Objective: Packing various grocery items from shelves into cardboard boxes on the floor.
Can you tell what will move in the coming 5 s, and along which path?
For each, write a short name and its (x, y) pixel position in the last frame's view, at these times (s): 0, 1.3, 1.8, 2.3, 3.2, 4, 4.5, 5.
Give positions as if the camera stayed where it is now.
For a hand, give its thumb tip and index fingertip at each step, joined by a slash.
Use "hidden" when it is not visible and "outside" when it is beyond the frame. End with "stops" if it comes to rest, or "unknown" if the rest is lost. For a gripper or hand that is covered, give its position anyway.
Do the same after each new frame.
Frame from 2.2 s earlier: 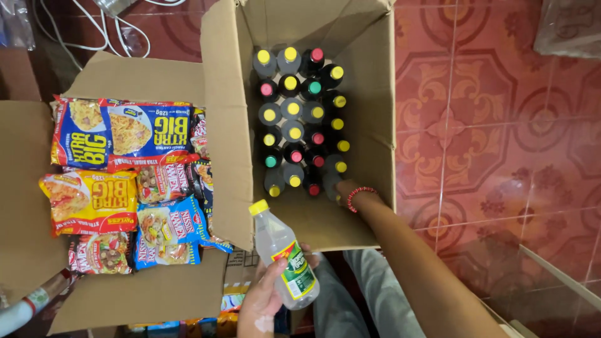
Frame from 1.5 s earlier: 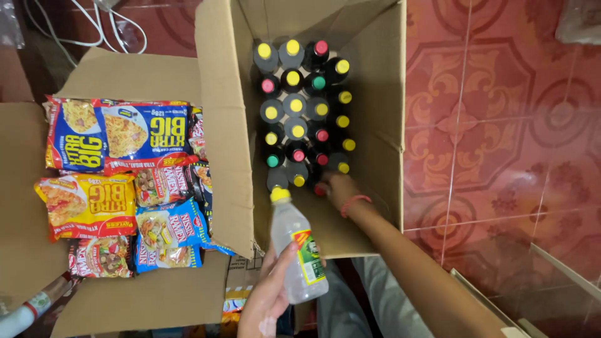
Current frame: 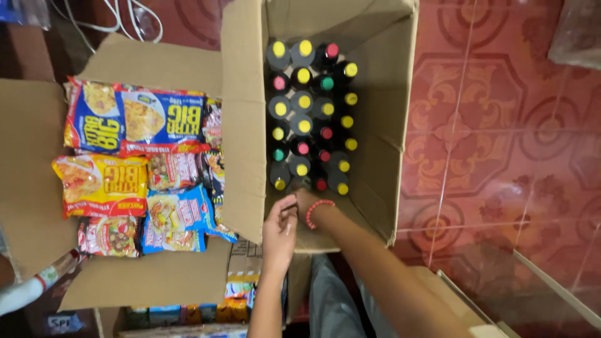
clear yellow-capped vinegar bottle: hidden (300, 190) (316, 190) (294, 65) (289, 62) stops
left hand: (294, 213)/(294, 198) (297, 215)/(297, 200) (293, 212)/(295, 199) (286, 200)/(286, 184) (290, 227)/(292, 211) unknown
right hand: (294, 208)/(293, 204) (300, 207)/(294, 198) (326, 194)/(327, 185) (307, 66)/(302, 49) (339, 148)/(327, 127) outside unknown

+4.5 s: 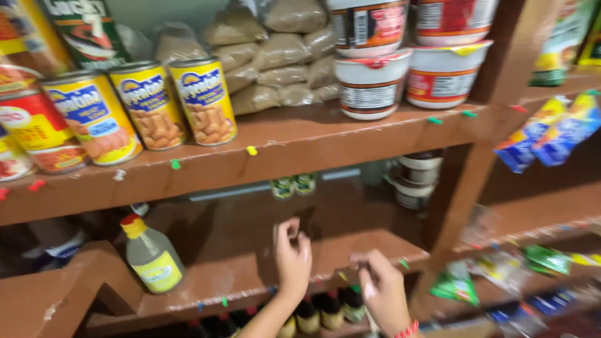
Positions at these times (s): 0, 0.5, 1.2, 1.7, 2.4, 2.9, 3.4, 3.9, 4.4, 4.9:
clear yellow-capped vinegar bottle: (304, 184) (305, 180) (381, 265) outside outside outside outside outside outside outside
clear yellow-capped vinegar bottle: (283, 188) (289, 188) hidden hidden outside outside outside outside outside outside
left hand: (303, 238)/(300, 226) (310, 157)/(302, 143) (381, 270)/(382, 250) outside outside outside outside outside outside outside
right hand: (362, 272)/(354, 264) (342, 241)/(339, 237) (371, 287)/(399, 248) outside outside outside outside outside outside outside

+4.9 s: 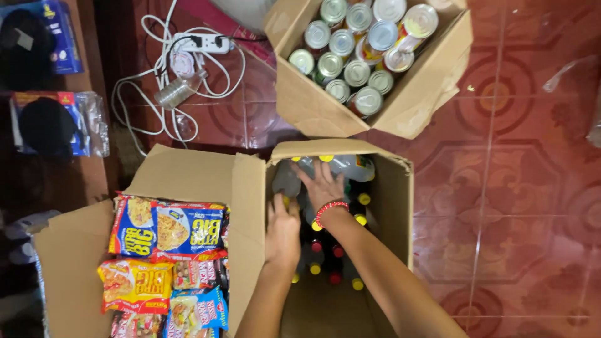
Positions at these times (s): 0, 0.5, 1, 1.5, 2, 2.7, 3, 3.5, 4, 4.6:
clear yellow-capped vinegar bottle: (351, 167) (351, 167) (351, 167) (351, 167) (351, 167) (363, 164) (355, 169) (350, 176) (350, 176) hidden
clear yellow-capped vinegar bottle: (291, 176) (292, 177) (342, 190) (320, 193) (323, 196) (333, 166) (322, 168) (323, 173) (323, 173) hidden
clear yellow-capped vinegar bottle: (285, 195) (287, 193) (295, 175) (292, 175) (292, 175) (292, 175) (292, 175) (292, 175) (292, 175) hidden
left hand: (287, 222)/(290, 199) (285, 226)/(292, 198) (290, 207)/(297, 190) (305, 203)/(309, 186) (313, 214)/(311, 200) (318, 187)/(325, 156) (329, 201)/(325, 176) (315, 302)/(315, 278) outside unknown
right hand: (310, 188)/(292, 162) (318, 185)/(299, 173) (337, 207)/(330, 191) (336, 192)/(326, 172) (337, 187)/(336, 172) (357, 178)/(370, 158) (347, 198)/(340, 170) (347, 303)/(342, 272) outside unknown

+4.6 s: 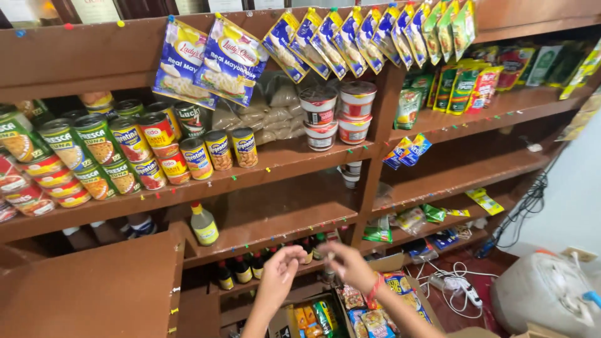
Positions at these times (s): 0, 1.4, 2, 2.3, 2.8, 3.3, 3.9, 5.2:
black and orange noodle cup: (318, 106) (310, 162) (327, 154) (326, 160) (324, 175) (334, 187) (330, 202) (453, 321)
black and orange noodle cup: (321, 135) (327, 119) (337, 176) (338, 181) (333, 195) (342, 204) (338, 217) (447, 334)
red and white noodle cup: (358, 100) (358, 100) (358, 100) (357, 98) (358, 100) (333, 159) (314, 183) (485, 314)
red and white noodle cup: (354, 130) (354, 130) (354, 130) (354, 130) (354, 130) (354, 130) (350, 114) (549, 288)
left hand: (299, 260)/(302, 250) (324, 173)/(290, 148) (350, 182)/(306, 157) (353, 187)/(305, 166) (347, 202)/(303, 179) (357, 209)/(314, 189) (355, 223)/(307, 205) outside/(452, 312)
right hand: (327, 260)/(320, 250) (317, 133)/(334, 121) (355, 132)/(358, 115) (355, 103)/(377, 81) (355, 110)/(376, 95) (358, 163)/(365, 136) (342, 124)/(362, 110) (509, 314)/outside

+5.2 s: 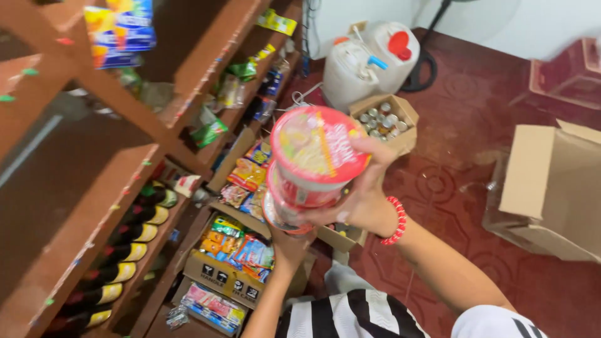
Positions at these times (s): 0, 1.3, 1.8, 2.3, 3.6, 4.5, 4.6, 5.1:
black and orange noodle cup: (285, 208) hidden hidden (325, 191) hidden (341, 182) stops
black and orange noodle cup: (286, 223) hidden hidden hidden (324, 177) (322, 184) stops
red and white noodle cup: (299, 191) (338, 151) (340, 141) stops
red and white noodle cup: (317, 156) (340, 151) (353, 161) (353, 165) (353, 165) (355, 173) (356, 176) (334, 162)
right hand: (299, 215)/(359, 145) (330, 165)/(344, 155) (343, 170)/(355, 164) (347, 174)/(348, 169) (335, 170)/(338, 167) (349, 174)/(364, 169) (348, 177)/(366, 172) (331, 165)/(336, 149)

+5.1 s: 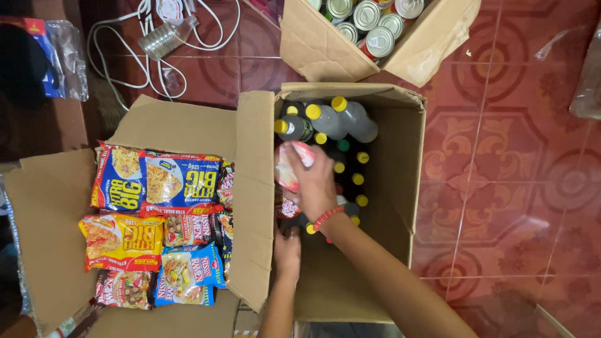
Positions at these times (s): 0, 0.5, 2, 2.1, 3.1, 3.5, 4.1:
left hand: (297, 228)/(273, 211) (291, 227)/(274, 213) outside outside unknown
right hand: (291, 190)/(288, 146) (336, 213)/(339, 202) outside outside unknown

